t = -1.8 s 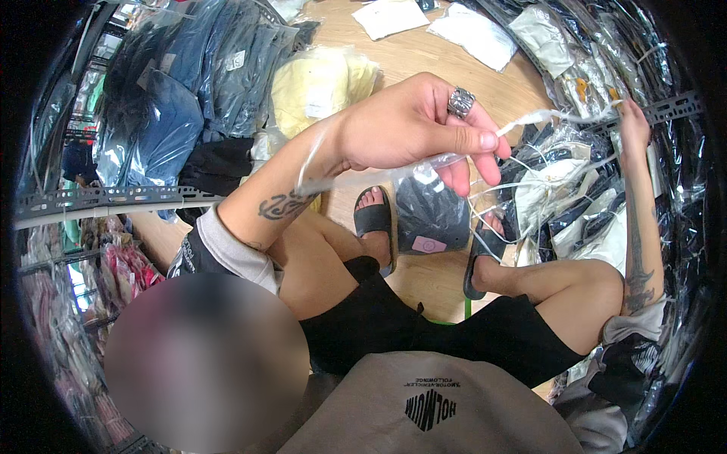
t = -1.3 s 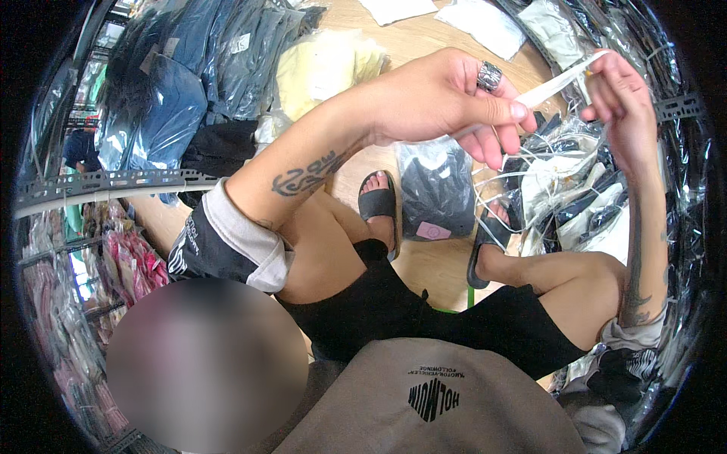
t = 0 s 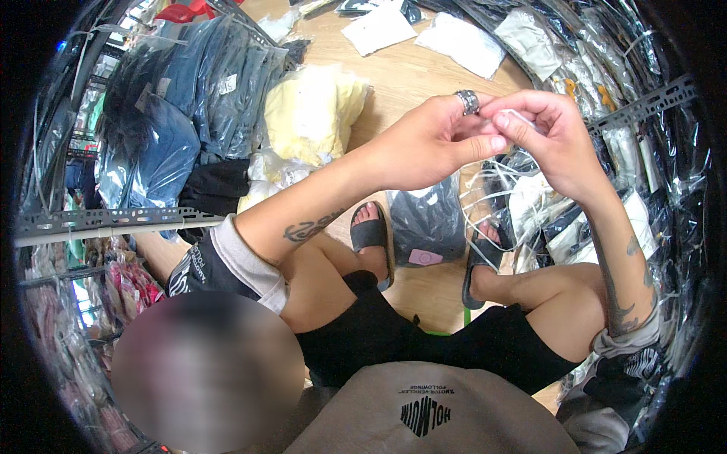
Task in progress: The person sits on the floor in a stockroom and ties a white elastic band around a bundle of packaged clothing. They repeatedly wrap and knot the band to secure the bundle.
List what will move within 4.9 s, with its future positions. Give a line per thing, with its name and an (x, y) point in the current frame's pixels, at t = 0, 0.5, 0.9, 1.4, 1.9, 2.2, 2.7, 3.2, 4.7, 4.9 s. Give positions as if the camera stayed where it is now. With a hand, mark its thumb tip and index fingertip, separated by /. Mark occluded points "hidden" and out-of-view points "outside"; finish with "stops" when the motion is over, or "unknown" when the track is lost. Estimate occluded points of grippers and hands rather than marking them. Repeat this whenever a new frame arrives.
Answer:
white elastic band: (508, 117) (513, 107) (514, 109) (497, 139) (506, 137) (498, 118) (469, 93) (517, 150) (471, 86) (497, 150)
left hand: (508, 138)/(517, 115) (485, 148)/(492, 160) (502, 151)/(512, 154) (490, 174)/(514, 142) (496, 185)/(522, 150) (497, 165)/(530, 99) (465, 120)/(482, 66) (491, 204)/(530, 163) (475, 131)/(498, 69) (458, 172)/(504, 153)
right hand: (499, 118)/(486, 114) (570, 66)/(558, 58) (557, 80)/(564, 55) (515, 123)/(506, 120) (525, 101)/(515, 96) (512, 98)/(497, 91) (489, 138)/(478, 132) (538, 100)/(530, 98) (491, 164)/(484, 157) (523, 139)/(524, 137)

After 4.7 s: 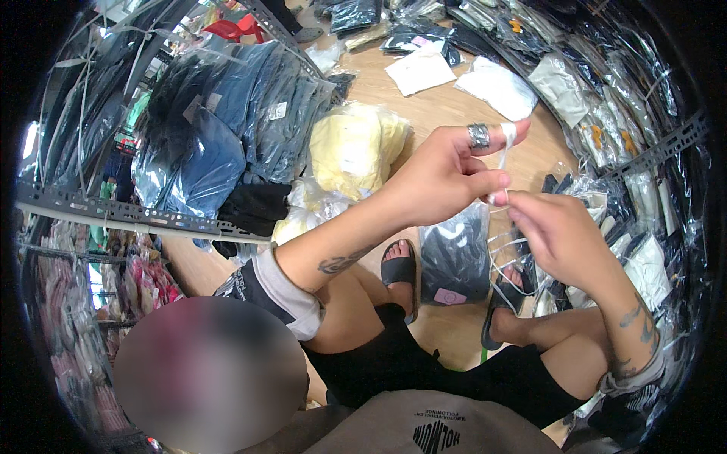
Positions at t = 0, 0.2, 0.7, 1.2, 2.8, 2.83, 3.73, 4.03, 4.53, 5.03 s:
white elastic band: (507, 145) (525, 203) (506, 149) (535, 220) (524, 207) (524, 209) (503, 152) (506, 199) (517, 160) (503, 174)
left hand: (507, 186)/(530, 130) (490, 221)/(530, 205) (497, 181)/(516, 130) (512, 264)/(547, 237) (489, 226)/(526, 221) (492, 230)/(527, 226) (479, 177)/(510, 157) (481, 207)/(509, 203) (491, 197)/(524, 162) (468, 190)/(503, 184)
right hand: (519, 215)/(514, 208) (548, 194)/(548, 192) (525, 191)/(519, 182) (553, 182)/(549, 176) (542, 212)/(550, 206) (541, 215)/(550, 208) (515, 201)/(510, 194) (529, 192)/(533, 187) (517, 188)/(503, 189) (524, 189)/(521, 182)

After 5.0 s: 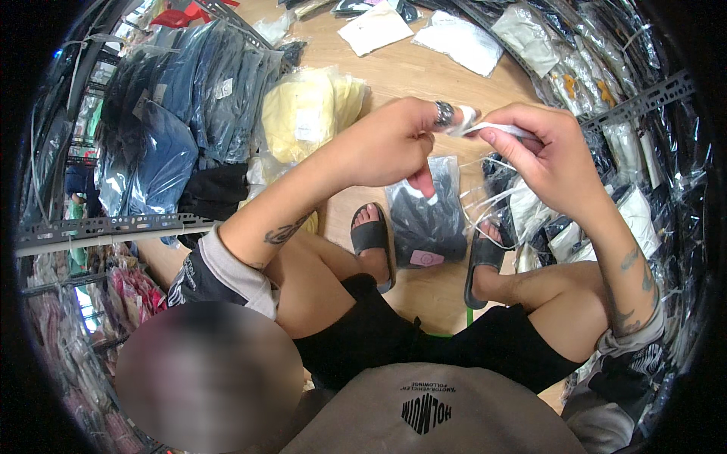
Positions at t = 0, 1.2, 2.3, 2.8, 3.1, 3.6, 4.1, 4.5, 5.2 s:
white elastic band: (466, 120) (474, 97) (475, 115) (469, 78) (491, 98) (483, 145) (495, 118) (494, 138) (522, 136)
left hand: (426, 142)/(466, 132) (465, 115)/(482, 97) (469, 137)/(474, 151) (468, 104)/(479, 77) (484, 127)/(498, 121) (476, 164)/(489, 158) (487, 138)/(490, 174) (486, 164)/(511, 146) (501, 169)/(522, 134)
right hand: (492, 135)/(488, 128) (489, 149)/(486, 137) (499, 118)/(486, 117) (484, 119)/(469, 108) (507, 110)/(488, 98) (504, 122)/(479, 143) (523, 88)/(502, 103) (526, 90)/(511, 95) (497, 137)/(490, 140)

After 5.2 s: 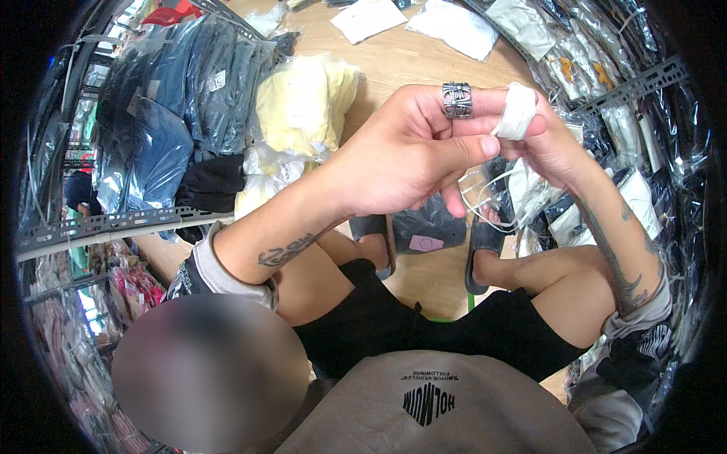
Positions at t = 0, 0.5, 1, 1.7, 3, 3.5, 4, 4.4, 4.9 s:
white elastic band: (517, 111) (510, 105) (463, 64) (481, 93) (472, 108) (493, 118) (482, 121) (478, 97) (483, 116)
left hand: (496, 142)/(517, 108) (491, 137)/(510, 97) (447, 96)/(462, 66) (462, 128)/(470, 99) (468, 100)/(472, 117) (476, 113)/(492, 117) (447, 102)/(453, 63) (446, 84)/(452, 59) (474, 116)/(477, 105)
right hand: (491, 114)/(485, 117) (497, 111)/(475, 104) (499, 100)/(487, 105) (496, 138)/(498, 135) (492, 92)/(468, 110) (518, 99)/(490, 115) (495, 105)/(475, 102) (497, 109)/(472, 95) (480, 120)/(460, 118)

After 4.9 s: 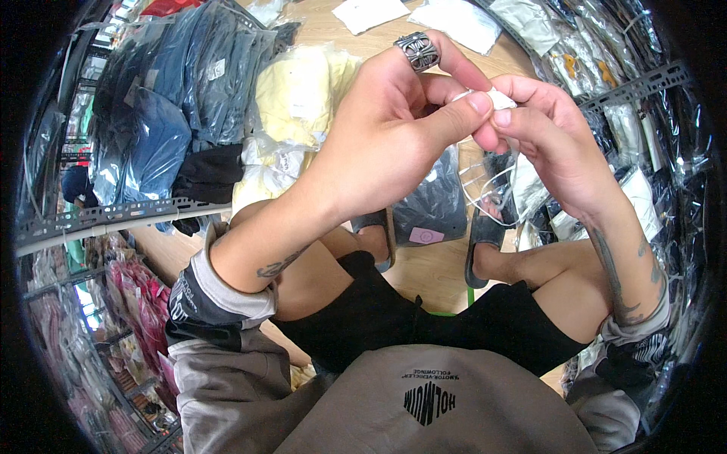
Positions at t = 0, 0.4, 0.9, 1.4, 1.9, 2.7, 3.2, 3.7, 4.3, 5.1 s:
white elastic band: (498, 103) (506, 90) (480, 63) (493, 127) (501, 142) (489, 121) (489, 123) (502, 128) (491, 91) (475, 97)
left hand: (491, 102)/(493, 92) (490, 89)/(501, 71) (459, 52)/(471, 31) (487, 111)/(492, 75) (501, 117)/(505, 84) (509, 146)/(505, 121) (502, 139)/(489, 123) (502, 139)/(495, 117) (485, 102)/(479, 72) (481, 110)/(486, 89)
right hand: (494, 107)/(473, 105) (511, 102)/(490, 79) (488, 142)/(484, 126) (522, 171)/(524, 150) (517, 158)/(524, 136) (526, 97)/(521, 114) (518, 102)/(516, 116) (524, 108)/(517, 100) (506, 117)/(495, 82) (499, 105)/(489, 106)

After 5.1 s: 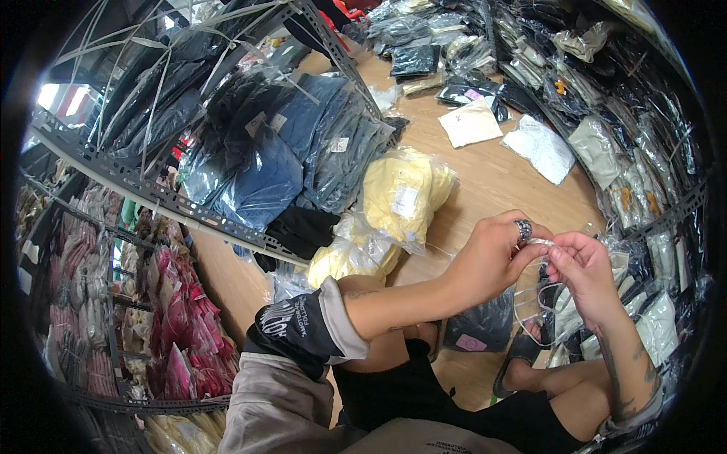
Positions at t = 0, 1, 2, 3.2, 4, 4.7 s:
white elastic band: (541, 243) (541, 245) (564, 227) (561, 240) (558, 225) (556, 225)
left hand: (543, 253)/(549, 239) (535, 253)/(531, 237) (550, 249)/(552, 253) (534, 218)/(544, 219) (548, 238)/(544, 236) (553, 250)/(550, 247)
right hand: (555, 250)/(549, 249) (554, 250)/(550, 256) (563, 240)/(568, 247) (573, 248)/(576, 248) (563, 247)/(565, 244) (566, 239)/(569, 238)

